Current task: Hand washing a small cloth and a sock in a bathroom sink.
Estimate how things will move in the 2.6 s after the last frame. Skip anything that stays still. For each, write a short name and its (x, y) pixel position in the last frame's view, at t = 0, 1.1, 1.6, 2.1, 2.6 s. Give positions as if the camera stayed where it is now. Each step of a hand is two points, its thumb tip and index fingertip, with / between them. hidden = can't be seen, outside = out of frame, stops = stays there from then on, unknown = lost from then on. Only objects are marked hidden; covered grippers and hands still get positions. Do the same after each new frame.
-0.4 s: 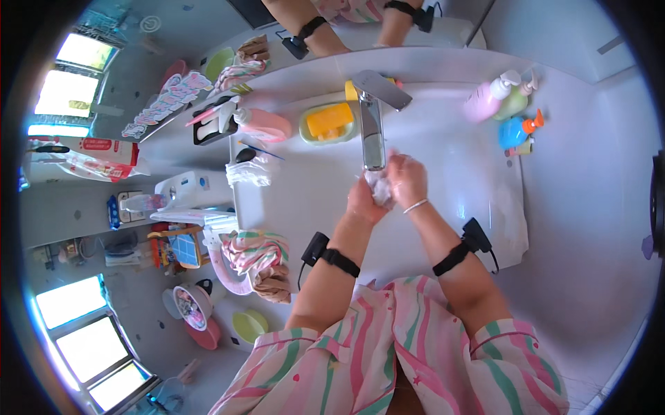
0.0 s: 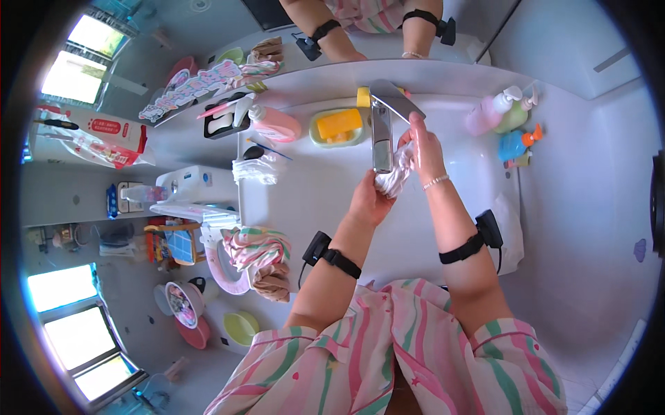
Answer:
small white cloth: (394, 174) (334, 194) (320, 197) (289, 181) (263, 143)
left hand: (375, 170)/(388, 167) (316, 201)/(314, 190) (292, 200)/(297, 194) (260, 185)/(281, 162) (235, 146)/(254, 129)
right hand: (415, 116)/(405, 149) (346, 179)/(347, 176) (343, 180)/(341, 186) (311, 150)/(308, 152) (257, 90)/(270, 91)

